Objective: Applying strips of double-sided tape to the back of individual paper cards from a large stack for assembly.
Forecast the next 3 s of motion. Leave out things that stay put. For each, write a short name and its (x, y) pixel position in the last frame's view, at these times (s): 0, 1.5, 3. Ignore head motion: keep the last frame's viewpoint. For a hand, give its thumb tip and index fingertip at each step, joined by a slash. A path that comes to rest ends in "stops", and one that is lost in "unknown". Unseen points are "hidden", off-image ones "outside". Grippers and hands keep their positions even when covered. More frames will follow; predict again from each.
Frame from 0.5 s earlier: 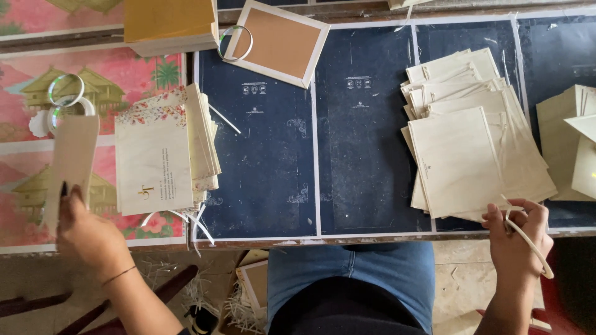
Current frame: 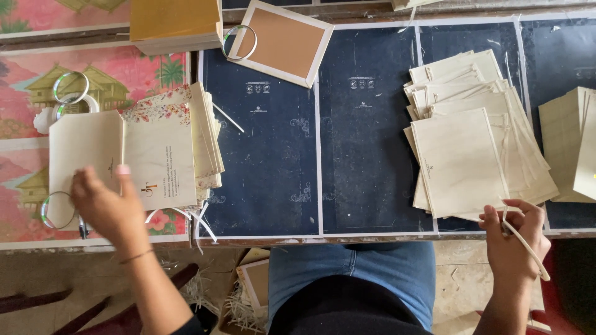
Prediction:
cream card with clipped corners: (86, 167) (115, 166) (115, 166)
cream card with small logo: hidden (356, 167) (345, 173)
white double-sided tape roll: (526, 246) (383, 239) (386, 250)
left hand: (118, 169)/(89, 168) (334, 221)/(331, 215) (337, 230)/(330, 224)
right hand: (489, 205)/(508, 202) (343, 227)/(348, 224) (349, 228)/(354, 211)

